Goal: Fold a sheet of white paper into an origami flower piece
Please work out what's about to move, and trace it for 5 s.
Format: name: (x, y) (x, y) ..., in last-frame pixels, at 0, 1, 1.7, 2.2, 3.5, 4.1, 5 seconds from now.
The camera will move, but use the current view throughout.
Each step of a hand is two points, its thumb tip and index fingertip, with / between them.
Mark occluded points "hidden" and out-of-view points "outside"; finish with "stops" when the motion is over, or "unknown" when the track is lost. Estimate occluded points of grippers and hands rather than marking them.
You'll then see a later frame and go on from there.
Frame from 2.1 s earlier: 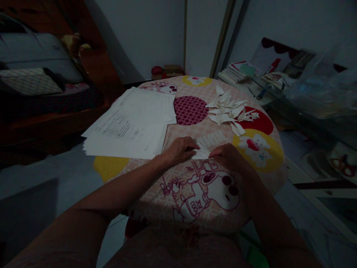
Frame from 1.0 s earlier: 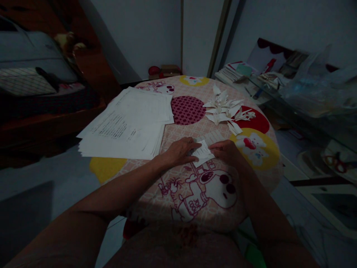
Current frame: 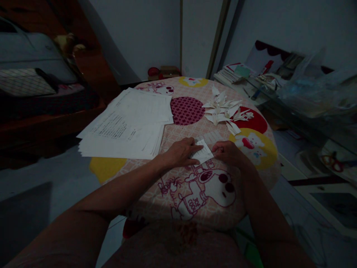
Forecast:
left hand: (197, 162)/(201, 148) (202, 168)/(205, 150) (202, 159)/(205, 148) (201, 157)/(205, 145) (205, 151)/(198, 153) stops
right hand: (217, 155)/(214, 154) (213, 152)/(214, 154) (210, 148)/(212, 150) (212, 147)/(211, 145) (202, 150)/(203, 148) stops

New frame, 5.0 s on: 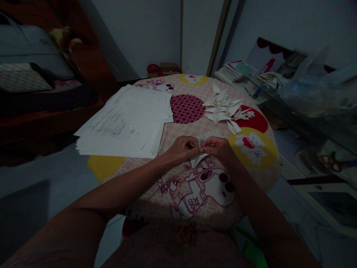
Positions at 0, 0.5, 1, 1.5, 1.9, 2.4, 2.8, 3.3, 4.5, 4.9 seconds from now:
left hand: (203, 150)/(196, 153) (200, 151)/(196, 153) (197, 150)/(193, 151) (200, 153)/(197, 154) (199, 151)/(196, 152) (191, 151)/(193, 151) (189, 149)/(194, 148) (188, 147)/(193, 146) stops
right hand: (200, 150)/(204, 149) (201, 150)/(204, 148) (204, 149)/(206, 145) (208, 153)/(206, 155) (207, 154)/(203, 157) (201, 159)/(196, 160) (203, 160)/(197, 158) (200, 162)/(196, 160) (197, 159)/(192, 154) (197, 160)/(195, 154)

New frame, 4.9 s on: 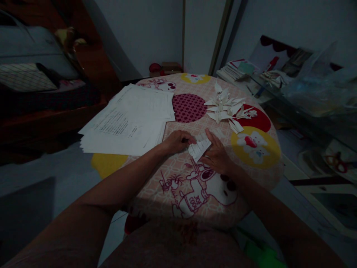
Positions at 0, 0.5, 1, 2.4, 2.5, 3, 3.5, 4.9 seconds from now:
left hand: (189, 145)/(196, 145) (191, 147)/(196, 144) (194, 151)/(199, 144) (195, 156)/(201, 144) (196, 156)/(200, 144) (196, 155)/(200, 143) (196, 155)/(200, 143) (195, 149)/(200, 144)
right hand: (199, 159)/(197, 153) (197, 161)/(196, 152) (199, 161)/(198, 151) (201, 161)/(199, 159) (202, 159)/(199, 158) (207, 152)/(202, 151) (207, 155)/(205, 161) (202, 157)/(201, 157)

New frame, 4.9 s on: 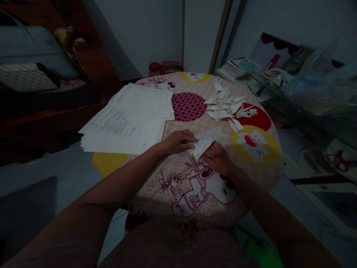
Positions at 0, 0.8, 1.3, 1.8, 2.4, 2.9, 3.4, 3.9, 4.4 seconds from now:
left hand: (194, 148)/(199, 143) (193, 149)/(194, 151) (192, 133)/(190, 145) (192, 137)/(188, 140) (194, 139)/(189, 139) (188, 139)/(192, 135) (193, 146)/(196, 135) (197, 152)/(197, 138) (197, 154)/(200, 139)
right hand: (202, 156)/(200, 156) (197, 158)/(198, 155) (197, 158)/(194, 149) (199, 156)/(198, 158) (198, 160)/(197, 156) (199, 159)/(196, 157) (197, 161)/(193, 158) (197, 162)/(193, 161) (196, 163)/(195, 162)

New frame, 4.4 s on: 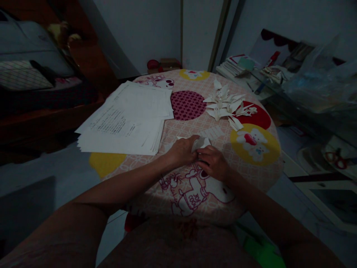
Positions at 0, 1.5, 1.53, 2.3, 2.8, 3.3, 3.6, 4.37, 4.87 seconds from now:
small folded white paper: (201, 143) (197, 143) (197, 143) (194, 144) (194, 145) (194, 143) (193, 144) (191, 144) (194, 142)
left hand: (196, 153)/(199, 138) (189, 144)/(196, 129) (189, 143)/(196, 128) (187, 139)/(195, 128) (186, 137)/(193, 127) (189, 135)/(195, 125) (192, 141)/(196, 131) (185, 133)/(192, 126) (188, 138)/(198, 131)
right hand: (196, 162)/(195, 161) (192, 158)/(192, 158) (192, 158)/(192, 158) (194, 153)/(195, 158) (198, 153)/(196, 155) (192, 154)/(194, 157) (191, 149)/(195, 156) (193, 150)/(187, 139) (194, 151)/(187, 144)

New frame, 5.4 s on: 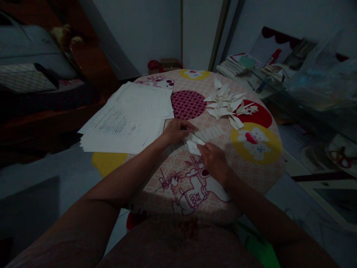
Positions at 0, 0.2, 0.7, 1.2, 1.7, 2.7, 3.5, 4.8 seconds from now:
left hand: (186, 134)/(194, 130) (185, 134)/(193, 131) (187, 134)/(193, 133) (193, 132)/(192, 135) (193, 142)/(191, 142) unknown
right hand: (202, 152)/(196, 148) (202, 152)/(199, 151) (203, 152)/(198, 140) (202, 153)/(197, 148) (204, 154)/(199, 148) (207, 153)/(200, 151) (205, 156)/(194, 150) (205, 156)/(194, 147)

